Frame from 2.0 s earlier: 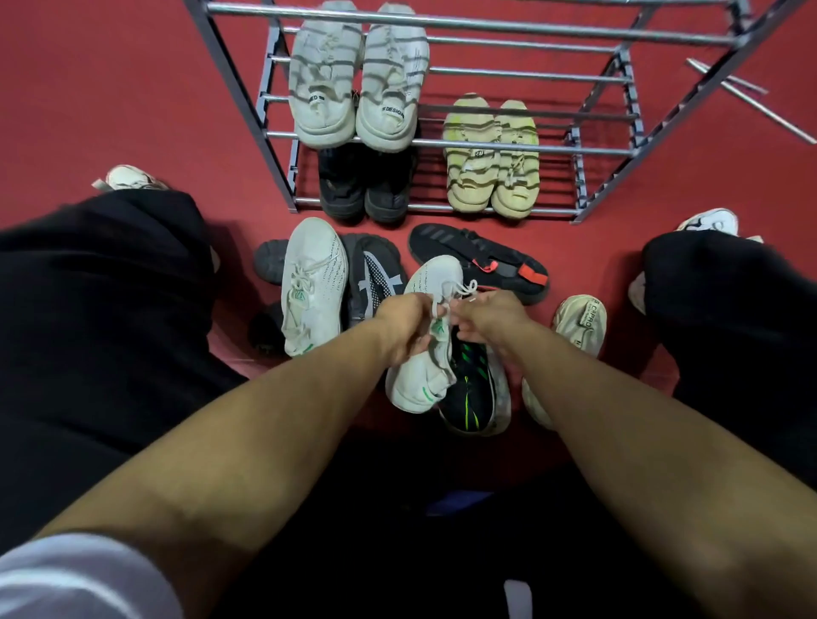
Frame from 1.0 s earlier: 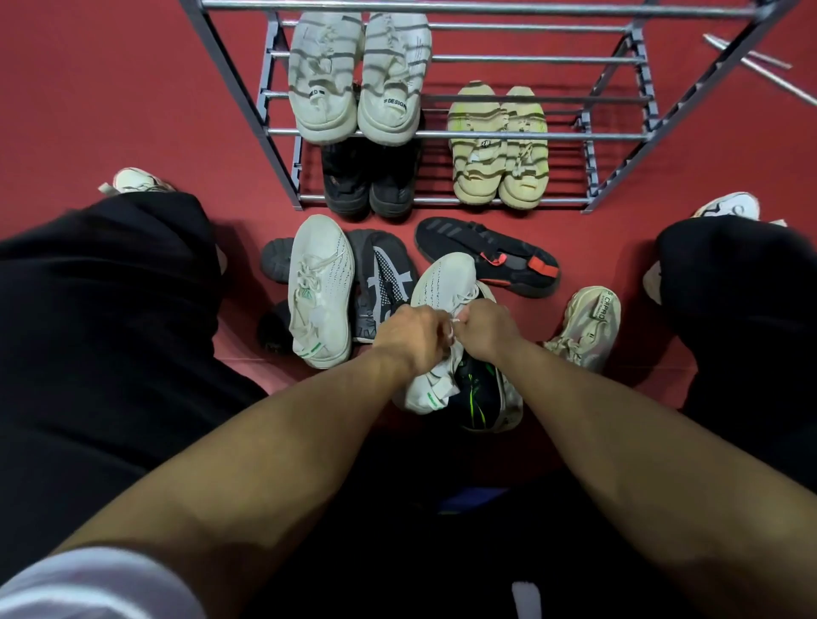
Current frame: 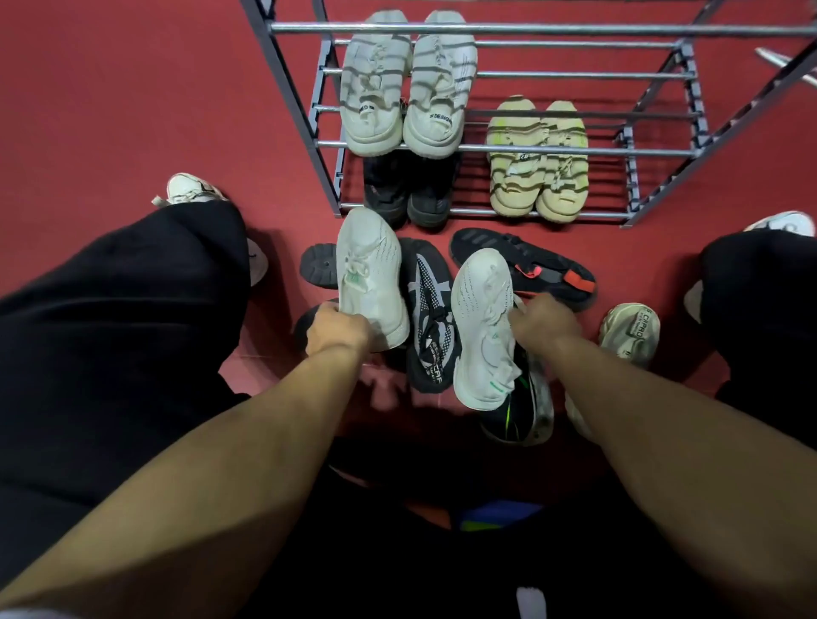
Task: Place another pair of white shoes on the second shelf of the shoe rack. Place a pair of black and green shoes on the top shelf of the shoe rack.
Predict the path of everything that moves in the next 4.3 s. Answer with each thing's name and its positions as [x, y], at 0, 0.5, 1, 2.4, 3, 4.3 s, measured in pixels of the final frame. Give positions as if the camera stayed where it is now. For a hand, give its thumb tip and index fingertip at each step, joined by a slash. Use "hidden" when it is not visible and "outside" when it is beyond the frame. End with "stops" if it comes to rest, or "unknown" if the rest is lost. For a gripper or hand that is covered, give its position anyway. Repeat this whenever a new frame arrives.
white sneaker with green heel mark: [484, 329] [485, 329] [470, 294] [554, 77] [548, 85] [548, 85]
white sneaker with green heel mark: [371, 278] [561, 318] [564, 281] [622, 81] [617, 88] [617, 88]
black and green sneaker: [306, 327] [306, 327] [306, 327] [306, 327] [306, 327] [365, 319]
left hand: [351, 321]/[348, 311] [477, 359]/[446, 370] [456, 325]/[451, 340] [540, 95]/[519, 121] [430, 295]/[428, 286] [363, 337]/[349, 293]
right hand: [507, 310]/[522, 327] [570, 355]/[569, 360] [599, 328]/[593, 329] [661, 118]/[677, 107] [528, 327]/[525, 323] [397, 259]/[387, 246]

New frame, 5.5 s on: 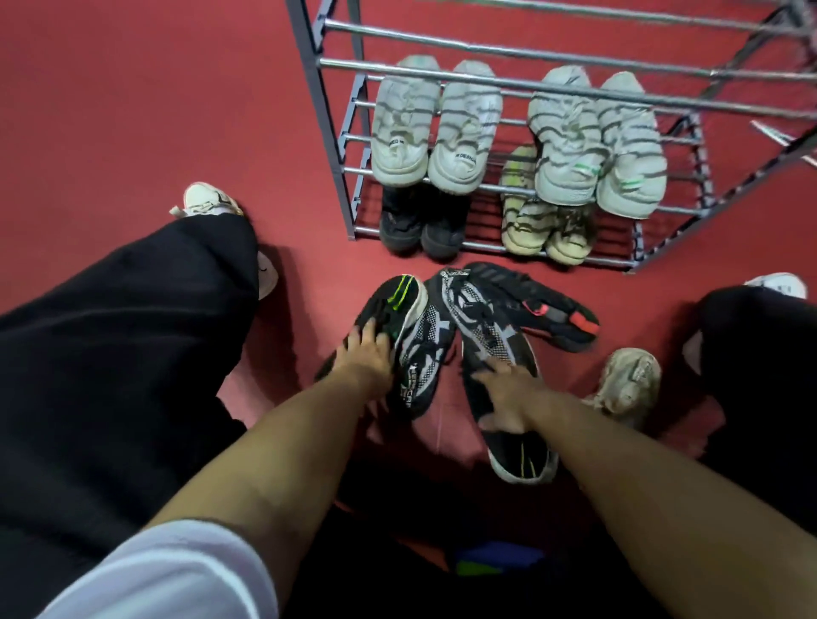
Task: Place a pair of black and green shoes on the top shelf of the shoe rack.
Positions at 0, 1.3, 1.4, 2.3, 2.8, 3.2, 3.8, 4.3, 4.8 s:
black and green sneaker: [517, 440] [517, 440] [517, 440] [503, 398] [531, 397] [586, 441] [585, 384] [660, 339] [686, 82]
black and green sneaker: [380, 322] [352, 301] [378, 300] [570, 352] [576, 324] [510, 360] [500, 351] [504, 289] [449, 97]
black sneaker with grey mesh pattern: [485, 329] [462, 355] stops
left hand: [391, 355]/[380, 338] [347, 288]/[349, 273] [374, 288]/[382, 273] [497, 431]/[479, 428] [497, 396]/[509, 390] [529, 378]/[524, 393] [508, 354]/[512, 367] [499, 292]/[506, 308] [424, 100]/[448, 135]
right hand: [482, 425]/[476, 373] [473, 339]/[474, 333] [477, 323]/[483, 283] [593, 393]/[608, 407] [597, 357]/[598, 370] [527, 376]/[536, 396] [575, 372]/[585, 374] [664, 378]/[649, 368] [650, 194]/[632, 181]

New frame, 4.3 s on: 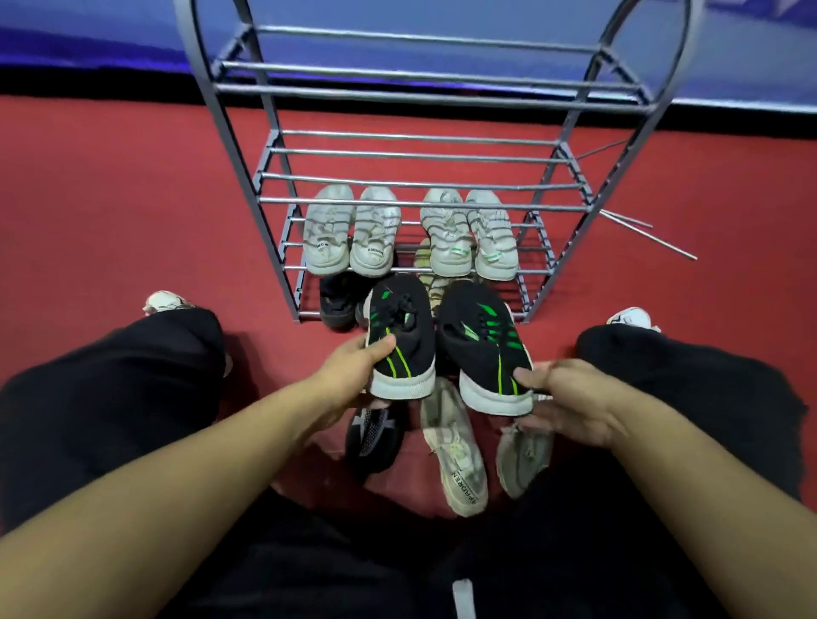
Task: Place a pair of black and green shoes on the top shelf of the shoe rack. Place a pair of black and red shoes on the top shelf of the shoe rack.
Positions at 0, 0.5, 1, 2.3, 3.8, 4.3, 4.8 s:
black and green sneaker: [485, 347] [420, 211] [374, 130] [376, 193] stops
black and green sneaker: [400, 336] [338, 223] [323, 156] [321, 175] stops
black and red sneaker: hidden hidden hidden hidden [403, 395] [411, 370] [369, 402]
left hand: [395, 337]/[403, 349] [323, 226]/[341, 243] [301, 149]/[300, 178] [329, 410]/[332, 418] [351, 384]/[379, 366] [370, 365]/[348, 331] [379, 405]/[379, 412]
right hand: [510, 379]/[505, 376] [454, 264]/[441, 259] [396, 169]/[397, 171] [388, 417]/[384, 417] [403, 382]/[404, 389] [424, 372]/[435, 369] [434, 385]/[442, 407]

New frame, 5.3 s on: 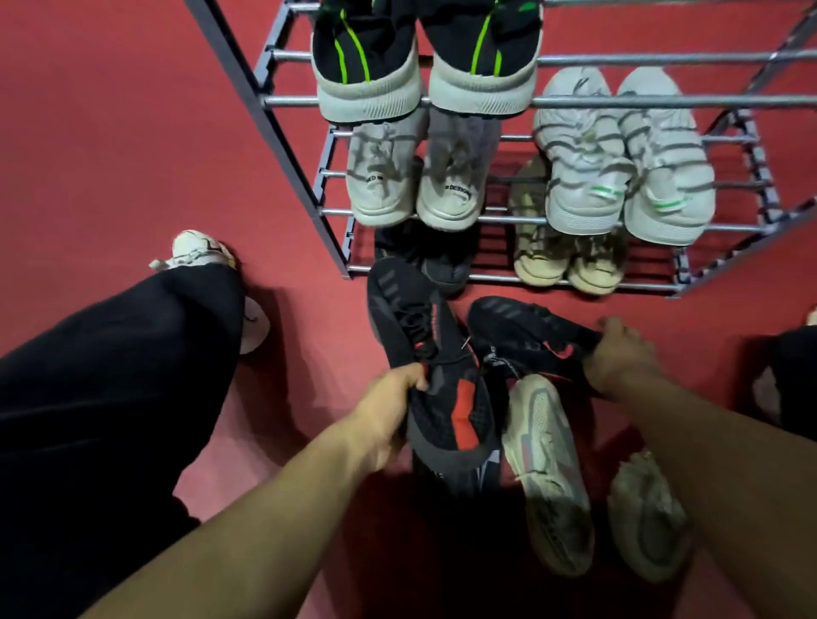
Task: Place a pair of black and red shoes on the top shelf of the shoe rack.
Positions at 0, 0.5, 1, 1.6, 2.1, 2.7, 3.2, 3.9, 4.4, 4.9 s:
black and red sneaker: [536, 340] [555, 359] [627, 425] [549, 408] [480, 394] outside [783, 6] outside [681, 52] [681, 52]
black and red sneaker: [430, 370] [435, 368] [505, 397] [512, 390] [619, 347] outside outside outside outside outside
black sneaker with grey mesh pattern: [475, 479] [475, 479] [475, 479] [475, 479] [475, 479] [475, 479] [475, 479] [475, 479] [475, 479] [492, 463]
left hand: [429, 394]/[444, 382] [438, 395]/[453, 386] [493, 433]/[543, 429] [524, 401]/[534, 409] [431, 406]/[462, 375] [637, 400]/[718, 352] [681, 34]/outside [673, 1]/[682, 3] [520, 312]/[556, 307] [437, 431]/[417, 421]
right hand: [577, 350]/[601, 333] [577, 363]/[605, 351] [661, 414]/[663, 424] [525, 443]/[517, 455] [656, 363]/[627, 373] outside outside outside [660, 305]/[675, 281] [512, 438]/[491, 403]

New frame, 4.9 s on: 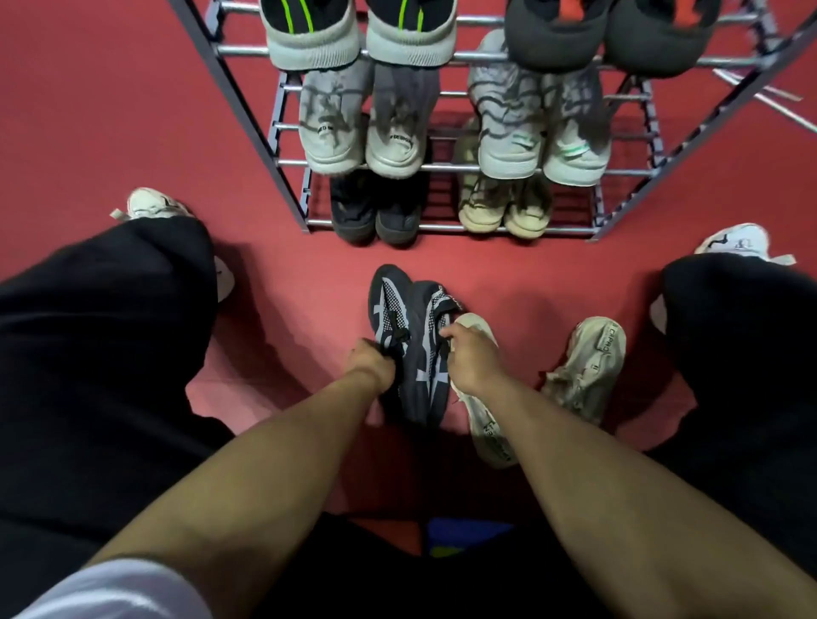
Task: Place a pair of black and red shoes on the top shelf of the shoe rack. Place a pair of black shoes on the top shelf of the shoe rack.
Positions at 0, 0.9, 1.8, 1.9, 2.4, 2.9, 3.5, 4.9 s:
black sneaker with grey mesh pattern: [391, 329] [396, 363] [332, 335] [337, 337] [354, 329] [360, 302] outside outside
black sneaker with grey mesh pattern: [430, 352] [418, 303] [380, 333] [382, 332] [396, 334] [433, 349] hidden outside
left hand: [395, 358]/[377, 353] [344, 361]/[341, 364] [334, 362]/[330, 352] [342, 370]/[338, 358] [344, 358]/[352, 345] [341, 339]/[357, 333] outside outside
right hand: [457, 355]/[439, 330] [459, 300]/[473, 288] [411, 373]/[416, 383] [403, 371]/[413, 376] [419, 378]/[418, 361] [467, 354]/[469, 342] outside outside

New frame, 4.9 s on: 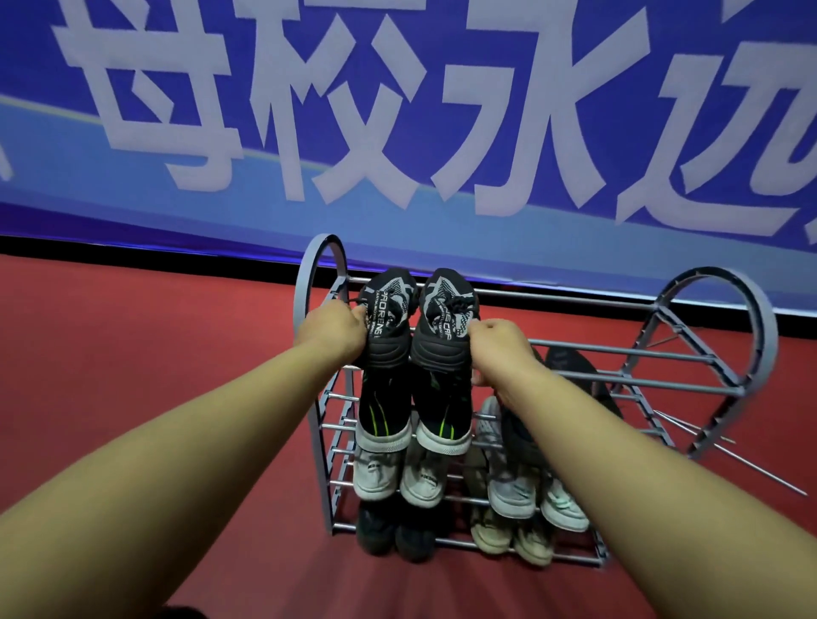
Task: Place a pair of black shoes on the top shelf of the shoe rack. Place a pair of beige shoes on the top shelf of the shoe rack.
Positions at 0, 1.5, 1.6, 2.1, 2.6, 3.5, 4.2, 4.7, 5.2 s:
black sneaker with grey mesh pattern: [387, 318] hidden hidden hidden hidden [371, 310] stops
black sneaker with grey mesh pattern: [444, 319] hidden hidden hidden hidden [432, 307] stops
beige sneaker: hidden outside outside outside outside outside [550, 418] [543, 323] [539, 330]
beige sneaker: hidden outside outside outside outside outside [746, 547] [642, 331] [635, 325]
left hand: [358, 302]/[352, 324] outside outside outside outside outside [534, 428]/[528, 446] [534, 317]/[531, 332] [533, 321]/[512, 332]
right hand: [471, 319]/[463, 334] outside outside outside outside outside [732, 537]/[733, 581] [670, 344]/[653, 360] [659, 338]/[660, 357]

